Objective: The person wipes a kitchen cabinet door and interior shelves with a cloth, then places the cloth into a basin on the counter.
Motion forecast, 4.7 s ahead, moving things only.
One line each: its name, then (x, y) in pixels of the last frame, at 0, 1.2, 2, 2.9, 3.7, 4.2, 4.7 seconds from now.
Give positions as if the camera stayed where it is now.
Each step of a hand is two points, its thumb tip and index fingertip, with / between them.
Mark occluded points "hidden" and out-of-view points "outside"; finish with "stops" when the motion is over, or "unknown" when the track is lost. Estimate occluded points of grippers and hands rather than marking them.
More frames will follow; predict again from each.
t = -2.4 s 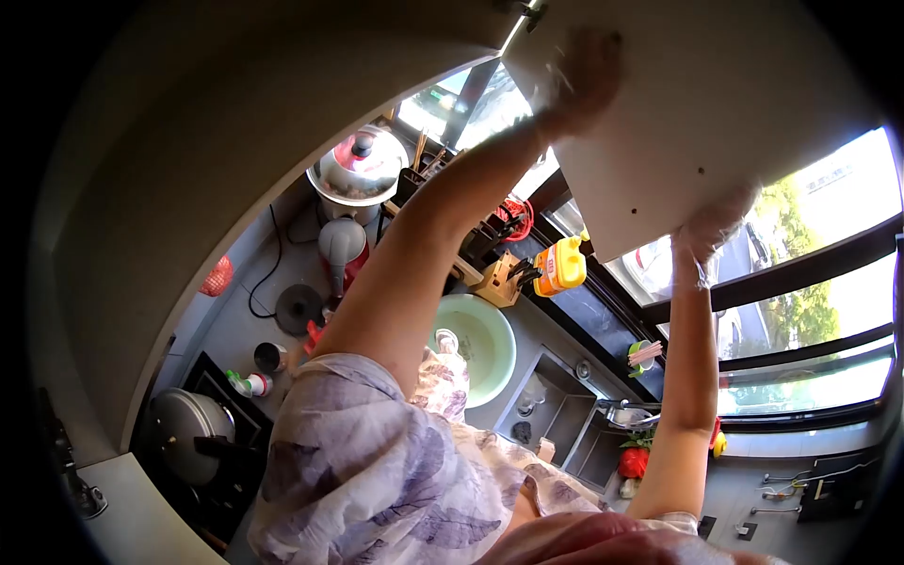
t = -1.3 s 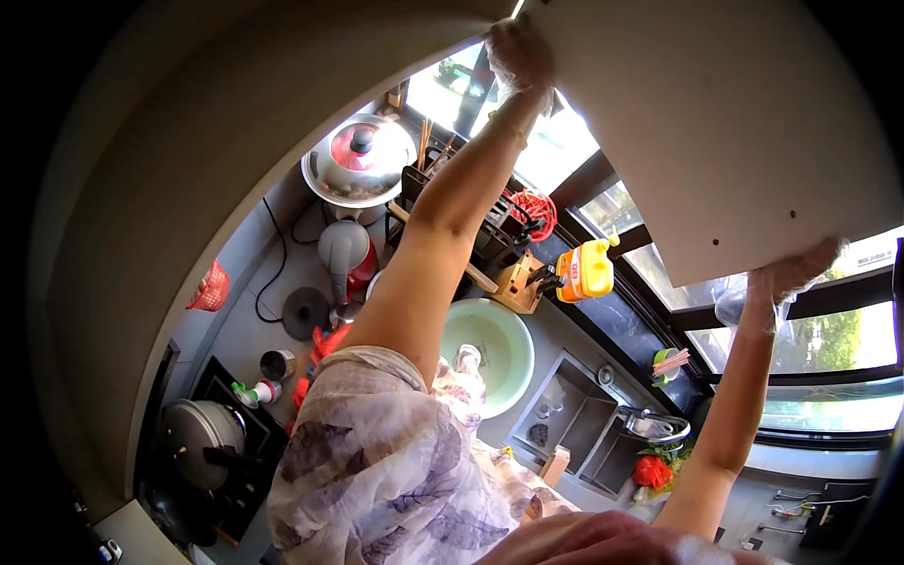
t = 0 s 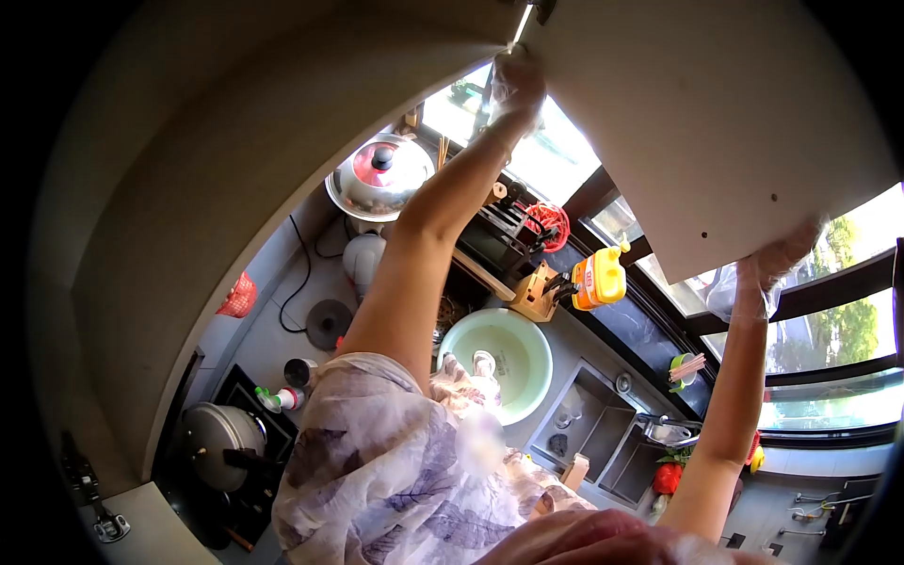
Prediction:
yellow-brown cleaning cloth: (520, 68) (550, 104) (692, 238) (644, 124) (603, 87) (574, 47) (626, 106)
white cabinet door: (699, 120) (697, 116) (706, 120) (709, 120) (703, 130) (710, 119) (718, 117)
left hand: (528, 45)/(539, 68) (565, 99)/(559, 92) (708, 236)/(724, 217) (642, 133)/(646, 105) (628, 111)/(611, 93) (591, 62)/(584, 32) (637, 120)/(638, 93)
right hand: (791, 208)/(795, 189) (784, 202)/(789, 177) (780, 186)/(781, 171) (782, 190)/(767, 169) (779, 193)/(772, 174) (787, 195)/(772, 175) (772, 198)/(767, 178)

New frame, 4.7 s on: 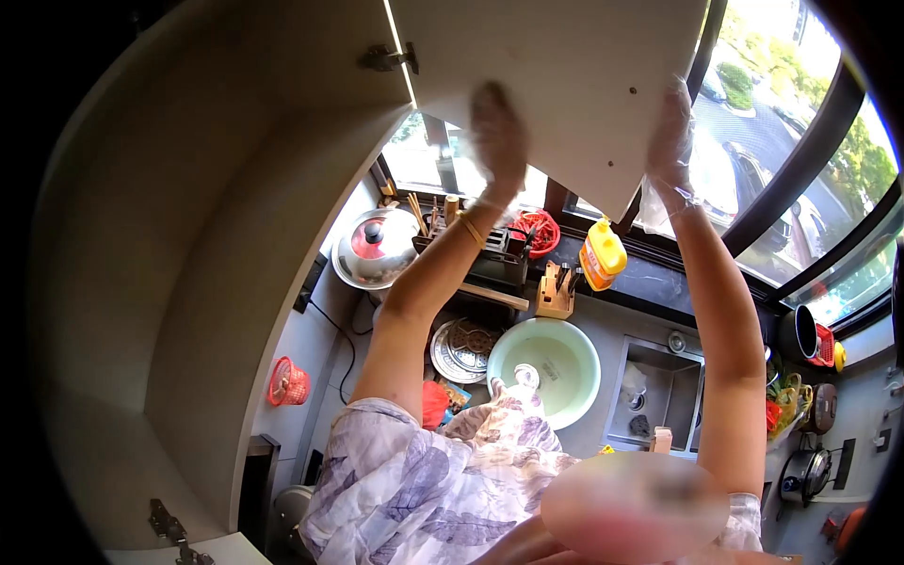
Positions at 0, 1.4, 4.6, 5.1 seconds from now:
yellow-brown cleaning cloth: (493, 102) (510, 114) (413, 98) (506, 102)
white cabinet door: (551, 59) (549, 65) (534, 87) (533, 103)
left hand: (509, 107)/(497, 84) (510, 74)/(511, 68) (407, 84)/(405, 78) (518, 125)/(490, 113)
right hand: (645, 90)/(636, 75) (644, 99)/(625, 81) (611, 90)/(599, 81) (616, 92)/(600, 83)

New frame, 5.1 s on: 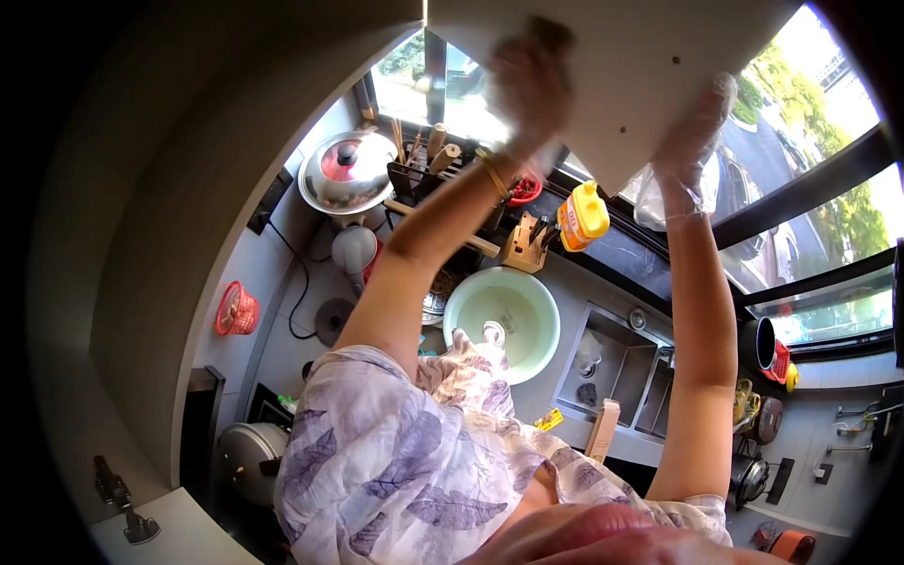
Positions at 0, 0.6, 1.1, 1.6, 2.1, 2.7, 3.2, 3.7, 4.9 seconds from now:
yellow-brown cleaning cloth: (545, 40) (656, 153) (658, 115) (501, 136) (592, 160) (569, 165) (534, 85) (546, 67) (510, 4)
white cabinet door: (600, 49) (597, 16) (587, 35) (581, 62) (585, 60) (578, 33) (580, 28) outside outside
left hand: (550, 67)/(523, 46) (645, 143)/(648, 130) (680, 127)/(665, 122) (512, 133)/(511, 135) (607, 157)/(601, 151) (578, 154)/(569, 142) (569, 93)/(559, 82) (584, 98)/(575, 82) outside
right hand: (702, 76)/(681, 59) (703, 77)/(668, 60) (719, 99)/(665, 71) (697, 101)/(649, 69) (689, 95)/(649, 62) (661, 82)/(636, 56) (676, 89)/(635, 60) (655, 84)/(625, 58) (673, 82)/(653, 80)

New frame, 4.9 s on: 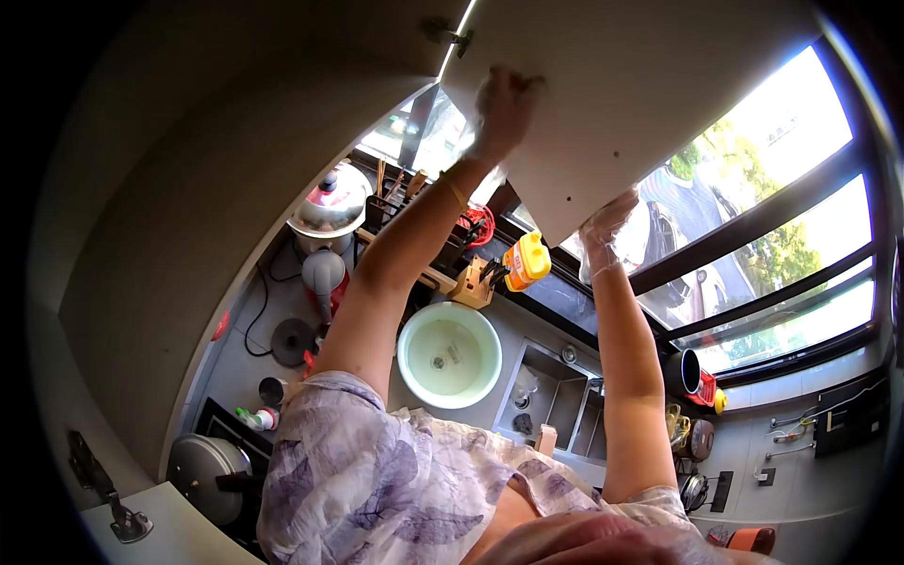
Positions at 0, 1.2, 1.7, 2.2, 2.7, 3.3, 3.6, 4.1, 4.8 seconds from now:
yellow-brown cleaning cloth: (517, 88) (518, 83) (519, 91) (558, 155) (456, 79) (560, 295) (466, 341) (418, 355) (381, 396)
white cabinet door: (600, 78) (600, 88) (603, 88) (596, 86) (598, 83) (636, 46) (638, 19) (643, 17) (583, 128)
left hand: (531, 83)/(522, 82) (529, 82)/(530, 86) (537, 101)/(529, 102) (577, 147)/(571, 137) (463, 70)/(465, 81) (589, 282)/(586, 275) (506, 311)/(500, 308) (430, 337)/(435, 323) (388, 372)/(392, 360)
right hand: (624, 165)/(609, 163) (599, 170)/(590, 176) (606, 170)/(595, 172) (581, 172)/(591, 172) (592, 173)/(584, 178) (629, 170)/(607, 170) (640, 160)/(630, 162) (610, 158)/(611, 154) (379, 381)/(365, 372)

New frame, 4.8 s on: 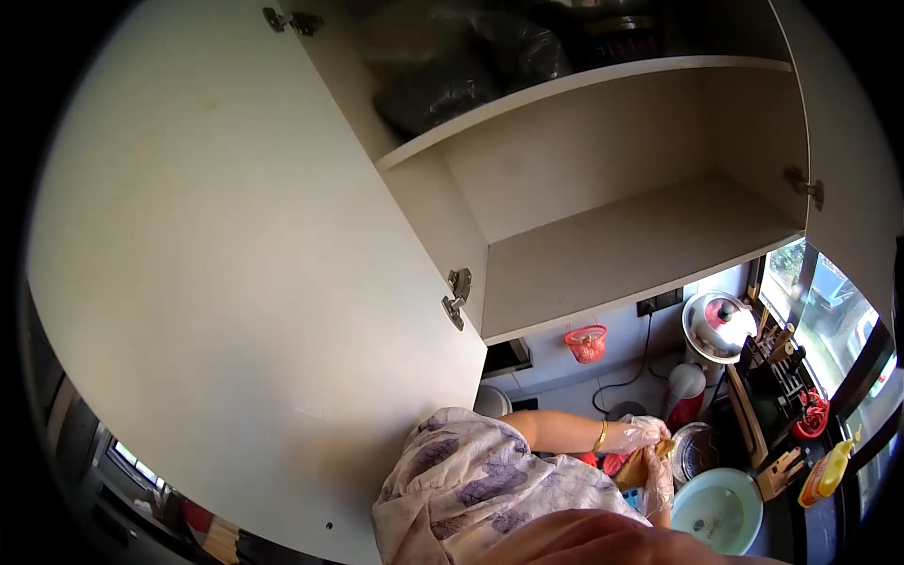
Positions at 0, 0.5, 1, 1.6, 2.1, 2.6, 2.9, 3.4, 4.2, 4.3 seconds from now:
yellow-brown cleaning cloth: (643, 460) (624, 470) (652, 500) (653, 535) (653, 541) (692, 518) (718, 485) (633, 350) (528, 227) (574, 207)
left hand: (663, 446)/(674, 444) (625, 462)/(639, 459) (627, 493)/(632, 495) (655, 511)/(659, 507) (654, 516)/(654, 518) (689, 510)/(686, 516) (711, 481)/(719, 477) unknown
right hand: (653, 447)/(650, 438) (646, 456)/(643, 451) (685, 511)/(677, 511) (671, 551)/(664, 560) (671, 557)/(670, 559) (674, 528)/(679, 521) (680, 517)/(700, 498) unknown

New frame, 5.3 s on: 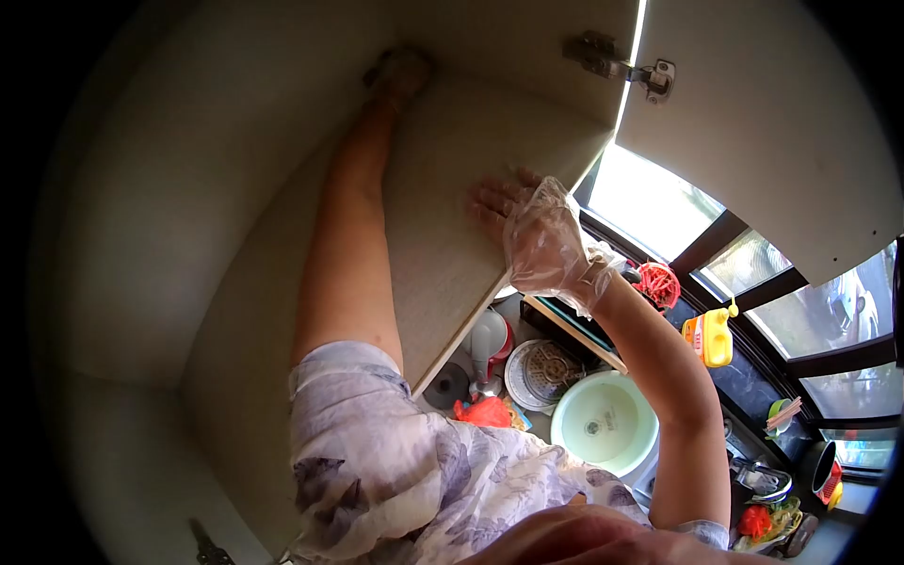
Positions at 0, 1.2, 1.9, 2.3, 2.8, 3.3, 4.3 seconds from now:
yellow-brown cleaning cloth: (391, 68) (408, 53) (493, 80) (600, 124) (595, 120) (544, 203) (356, 469)
left hand: (428, 63)/(413, 58) (421, 55)/(414, 45) (522, 68)/(516, 67) (599, 117)/(597, 116) (594, 123)/(599, 122) (551, 200)/(569, 190) (344, 479)/(343, 465)
right hand: (492, 248)/(474, 201) (500, 234)/(487, 202) (501, 218)/(493, 203) (527, 236)/(515, 227) (626, 456)/(629, 426) (639, 530)/(656, 510) (613, 515)/(616, 499)

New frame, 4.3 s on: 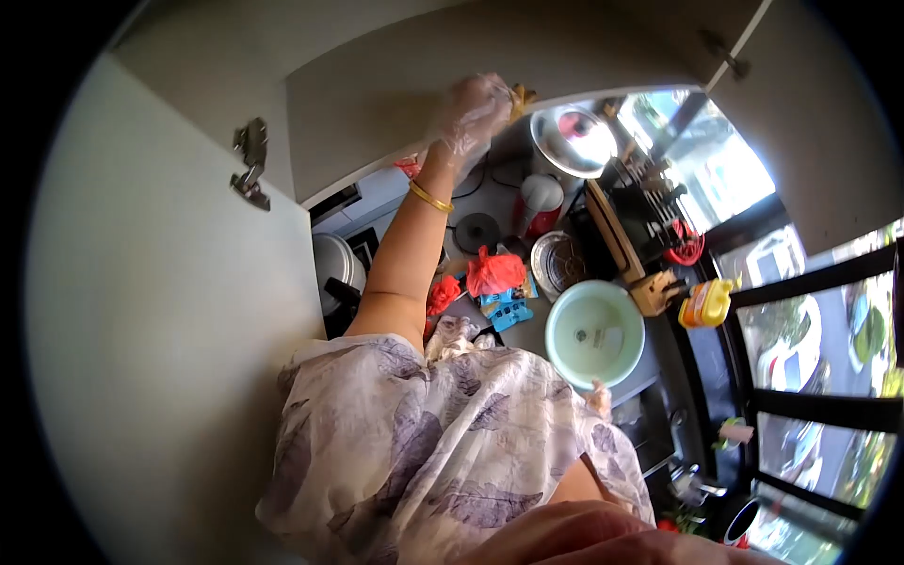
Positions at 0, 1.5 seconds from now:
yellow-brown cleaning cloth: (514, 102) (580, 318)
left hand: (499, 103)/(500, 100) (586, 306)/(589, 312)
right hand: (587, 394)/(593, 381) (543, 466)/(543, 464)

